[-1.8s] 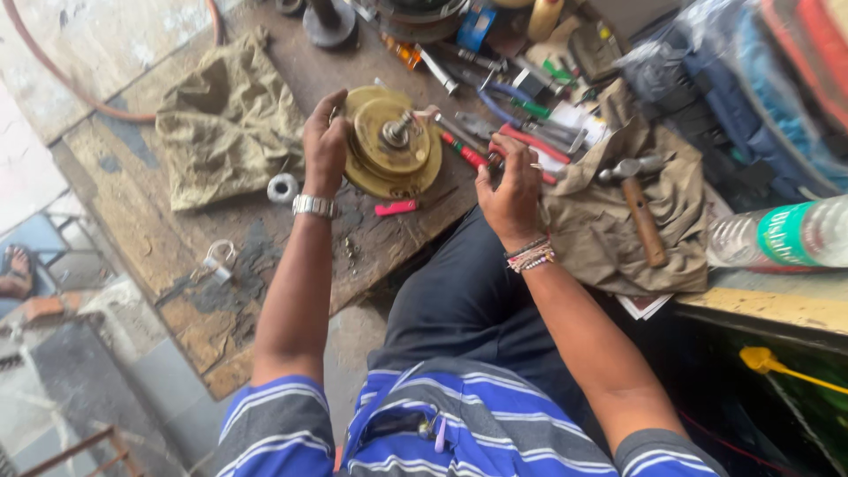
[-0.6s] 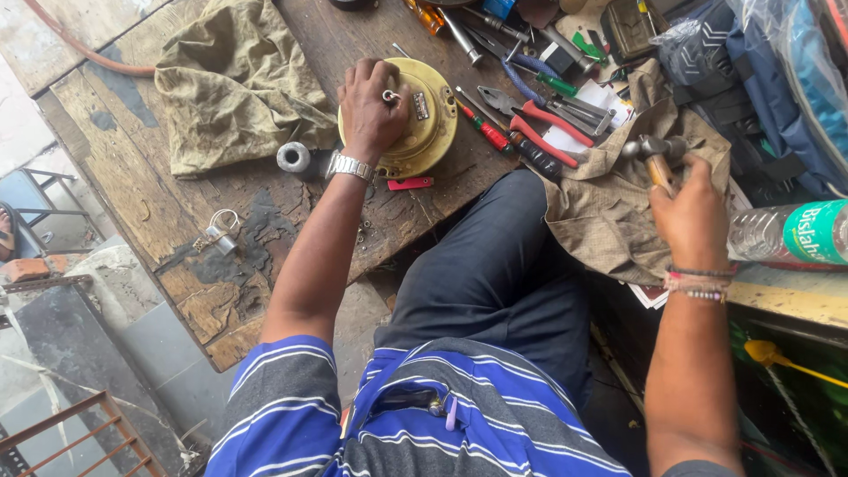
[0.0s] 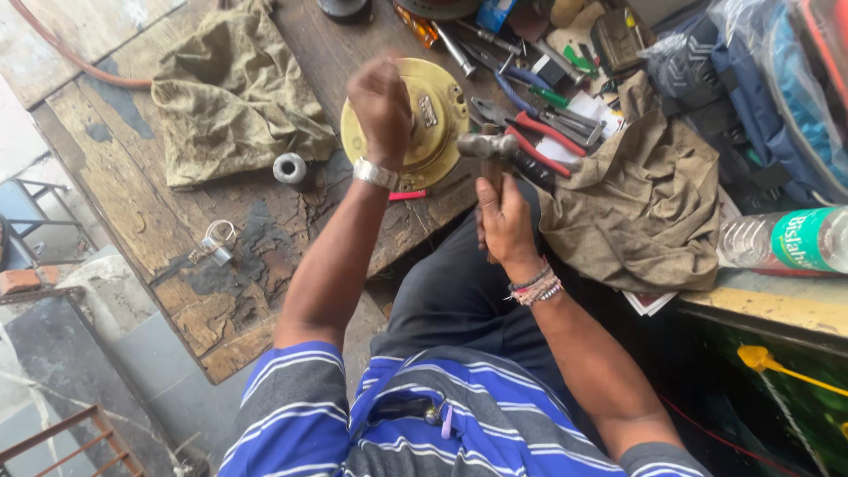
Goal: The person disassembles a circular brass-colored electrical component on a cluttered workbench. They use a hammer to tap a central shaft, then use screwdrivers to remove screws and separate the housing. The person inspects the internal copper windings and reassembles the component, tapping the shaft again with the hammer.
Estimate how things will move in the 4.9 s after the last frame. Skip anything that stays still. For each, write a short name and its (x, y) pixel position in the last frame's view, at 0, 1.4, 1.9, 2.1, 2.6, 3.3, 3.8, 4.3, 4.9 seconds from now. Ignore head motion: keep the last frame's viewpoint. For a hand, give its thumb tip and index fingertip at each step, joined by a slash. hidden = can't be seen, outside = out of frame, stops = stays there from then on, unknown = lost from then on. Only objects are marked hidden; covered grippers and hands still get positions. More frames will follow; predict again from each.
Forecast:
round brass-colored fan motor: (408, 126) (413, 135) (423, 131) (432, 142) (445, 157) (432, 135) (438, 126) (429, 136) (495, 192)
ball-peen hammer with wooden handle: (490, 175) (628, 192) (636, 199) (636, 199) (636, 199) (648, 173) (515, 211) (620, 189) (653, 208)
left hand: (388, 64)/(403, 78) (421, 101)/(429, 121) (408, 83)/(411, 126) (431, 81)/(418, 125) (413, 88)/(423, 136) (294, 44)/(343, 98) (299, 39)/(342, 95) (311, 46)/(345, 101) (473, 75)/(443, 128)
right hand: (485, 188)/(482, 190) (617, 212)/(643, 187) (474, 145)/(478, 130) (483, 113)/(469, 109) (579, 155)/(597, 140) (631, 192)/(676, 155) (502, 235)/(512, 224) (602, 200)/(628, 187) (527, 194)/(503, 149)

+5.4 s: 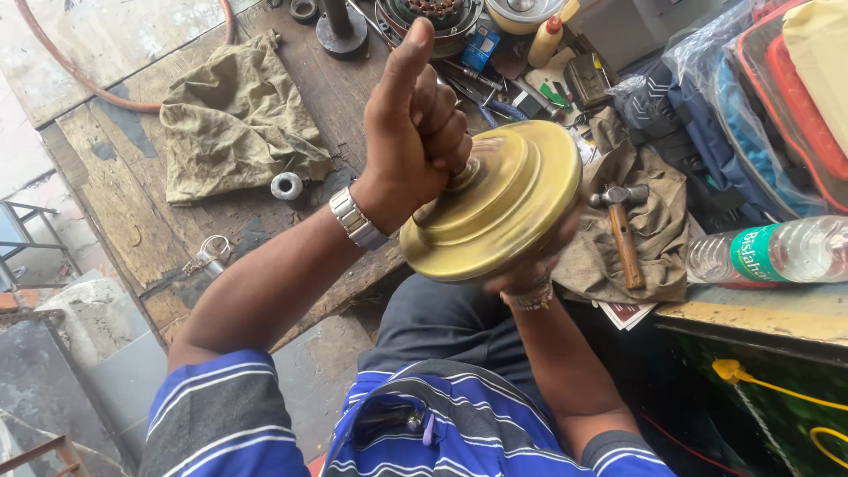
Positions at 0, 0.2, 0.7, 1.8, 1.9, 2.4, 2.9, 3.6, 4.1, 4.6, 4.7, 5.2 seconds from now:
round brass-colored fan motor: (492, 201) (494, 202) (464, 195) (431, 156) (434, 157) (433, 160) (484, 213) (487, 194) (444, 179) (428, 172) (426, 156) (415, 148)
ball-peen hammer with wooden handle: (621, 228) (621, 228) (621, 228) (587, 340) (525, 267) (640, 229) (635, 234) stops
left hand: (409, 34)/(399, 115) (455, 55)/(431, 121) (441, 51)/(403, 123) (368, 21)/(367, 84) (366, 21)/(361, 84) (366, 21)/(363, 87) (460, 80)/(439, 140) (496, 45)/(465, 100) (440, 38)/(407, 89) (328, 93)/(341, 140) (319, 104)/(339, 140) (390, 141)/(357, 103)
right hand: (550, 207)/(525, 162) (521, 204)/(489, 169) (517, 207)/(506, 203) (521, 321)/(524, 300) (500, 283)/(504, 276) (631, 243)/(652, 219) (520, 205)/(479, 180) (471, 232)/(408, 255) (465, 228)/(413, 249) (410, 243)/(457, 156) (397, 218)/(455, 127) (403, 206)/(446, 116)

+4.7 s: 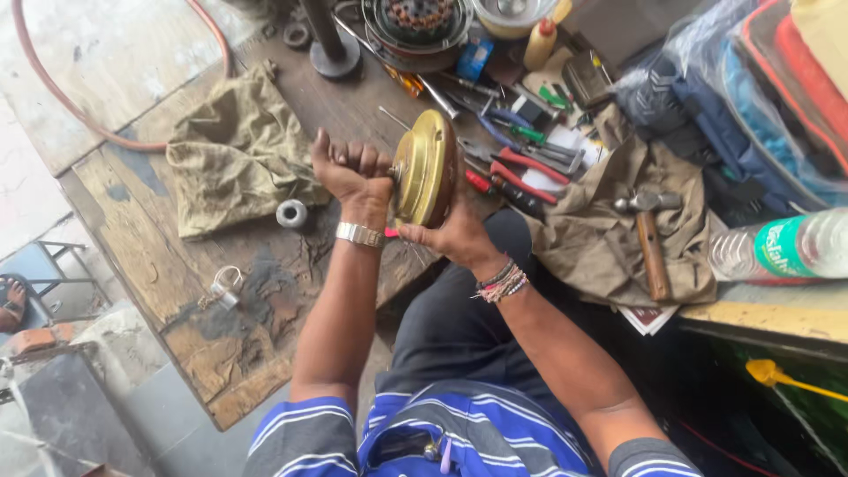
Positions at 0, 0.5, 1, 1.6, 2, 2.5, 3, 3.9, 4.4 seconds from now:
round brass-colored fan motor: (425, 170) (413, 163) (424, 183) (411, 189) (415, 186) (428, 184) (430, 190) (425, 185) (436, 197)
small green screwdriver: (525, 131) (525, 131) (525, 131) (525, 131) (527, 127) (464, 159) (460, 197) (420, 141) (429, 127)
left hand: (317, 128)/(339, 162) (388, 158)/(354, 123) (446, 208)/(403, 130) (439, 213)/(393, 144) (446, 218)/(389, 140) (461, 227)/(403, 139) (460, 217)/(405, 134) (450, 194)/(408, 122) (431, 157)/(433, 143)
right hand: (400, 235)/(451, 139) (407, 221)/(442, 128) (428, 246)/(443, 154) (533, 127)/(539, 113) (539, 121)/(546, 111) (480, 154)/(483, 139) (459, 198)/(481, 188) (405, 140)/(419, 123) (431, 146)/(441, 107)

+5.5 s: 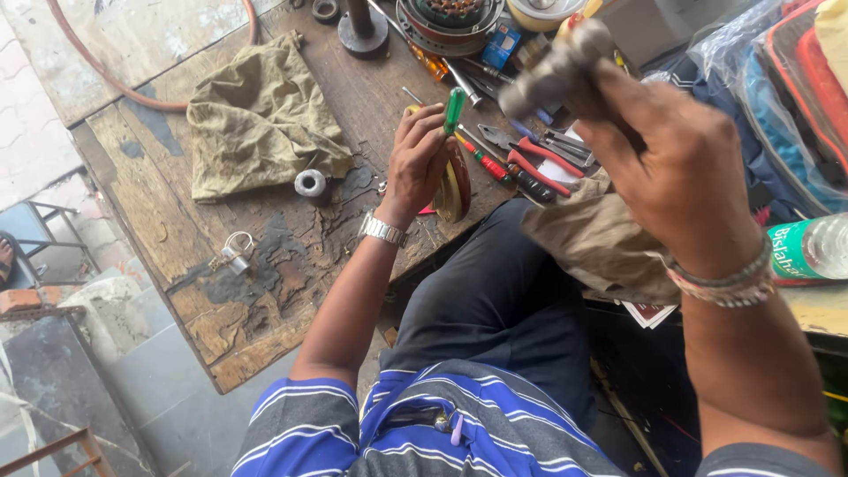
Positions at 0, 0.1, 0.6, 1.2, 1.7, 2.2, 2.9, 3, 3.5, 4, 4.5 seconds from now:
round brass-colored fan motor: (449, 175) (448, 177) (447, 177) (447, 178) (415, 176) (389, 171) (391, 173) (389, 175) (402, 155) (404, 145) (402, 143)
ball-peen hammer with wooden handle: (586, 93) (546, 62) (494, 47) (653, 231) (656, 244) stops
small green screwdriver: (453, 114) (451, 115) (447, 118) (448, 112) (517, 169) (479, 121) stops
left hand: (455, 140)/(452, 130) (453, 142)/(451, 132) (453, 142)/(449, 137) (451, 142)/(452, 131) (489, 172)/(494, 168) (409, 138)/(410, 142) (415, 149)/(392, 134) (417, 161)/(364, 123) (410, 133)/(387, 108) (406, 119)/(396, 105) (401, 116)/(394, 101)
right hand: (586, 131)/(598, 68) (547, 97)/(553, 31) (510, 85)/(505, 19) (639, 237)/(642, 208) (485, 184)/(487, 165) (434, 199)/(441, 192) (432, 183)/(439, 166) (435, 186)/(444, 173) (498, 166)/(500, 155) (480, 182)/(478, 175) (491, 183)/(498, 169)

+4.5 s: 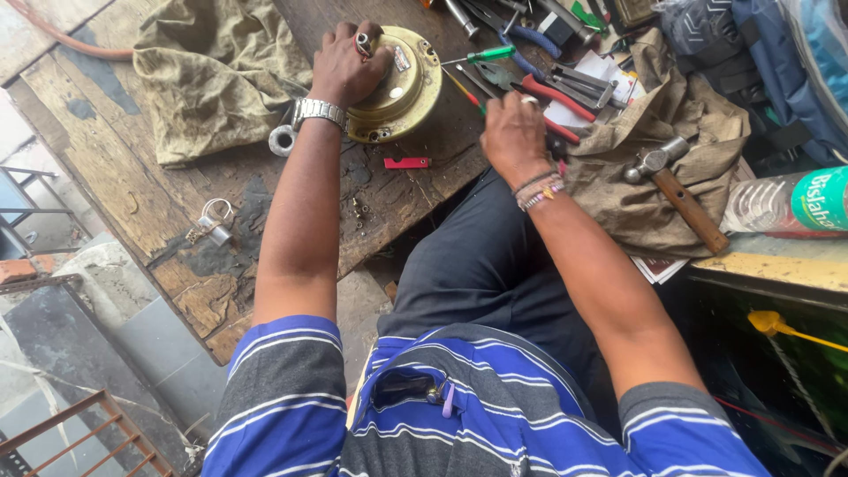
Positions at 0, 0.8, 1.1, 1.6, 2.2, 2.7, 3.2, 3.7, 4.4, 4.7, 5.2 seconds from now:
long red and yellow screwdriver: (472, 97) (492, 184) (487, 189) (487, 189) (477, 197) (474, 194) (468, 188) (468, 197) (467, 211) stops
black-handled screwdriver: (485, 87) (485, 87) (485, 87) (485, 87) (485, 87) (485, 87) (485, 87) (485, 87) (514, 110) (518, 137) (511, 137)
left hand: (385, 51)/(376, 32) (378, 44)/(374, 30) (378, 46)/(375, 31) (381, 51)/(374, 34) (384, 58)/(375, 34) (382, 56)/(375, 35) (380, 51)/(372, 29) (385, 66)/(373, 36) (376, 63)/(337, 45) (379, 63)/(341, 49) (380, 64)/(341, 53)
right hand: (489, 126)/(496, 109) (509, 214)/(511, 193) (509, 216)/(505, 202) (499, 220)/(502, 196) (494, 220)/(491, 195) (498, 214)/(482, 207) (491, 203)/(473, 201) (488, 242)/(491, 213) (528, 138)/(538, 120) (525, 155)/(531, 136) (516, 157)/(519, 127)

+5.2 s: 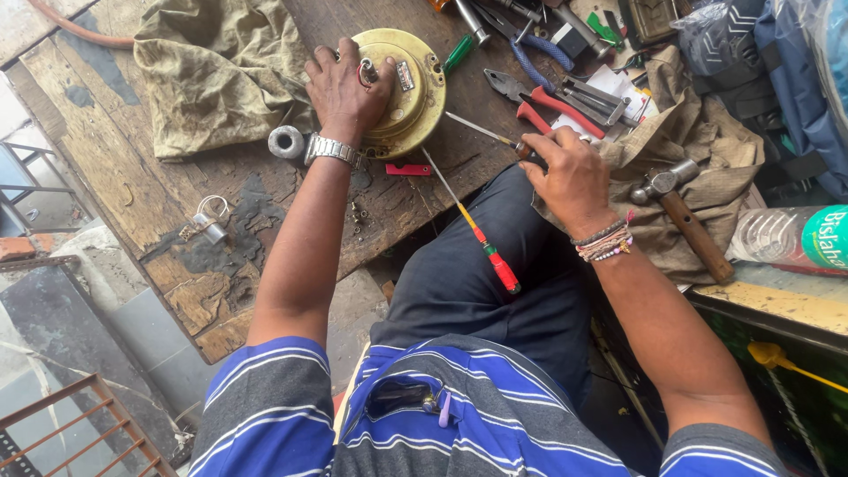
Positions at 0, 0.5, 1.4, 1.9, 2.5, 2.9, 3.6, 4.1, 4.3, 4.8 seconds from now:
long red and yellow screwdriver: (470, 221) (470, 221) (470, 221) (470, 221) (491, 206) (515, 218) (486, 220) (487, 217) (496, 205) (484, 205)
black-handled screwdriver: (519, 147) (525, 123) (517, 119) (517, 121) (469, 27) stops
left hand: (389, 64)/(350, 51) (391, 66)/(352, 49) (384, 66)/(348, 54) (392, 63)/(347, 48) (406, 76)/(398, 29) (405, 63)/(374, 32) (408, 64)/(389, 32) (408, 63)/(391, 32) (409, 65)/(397, 31) (400, 60)/(391, 30)
right hand: (523, 168)/(528, 137) (517, 136)/(519, 121) (510, 124)/(511, 117) (511, 117)/(513, 96) (504, 252)/(503, 217) (520, 254)/(524, 226) (493, 254)/(497, 231) (494, 249)/(498, 225) (510, 228)/(508, 205) (493, 224)/(485, 205)

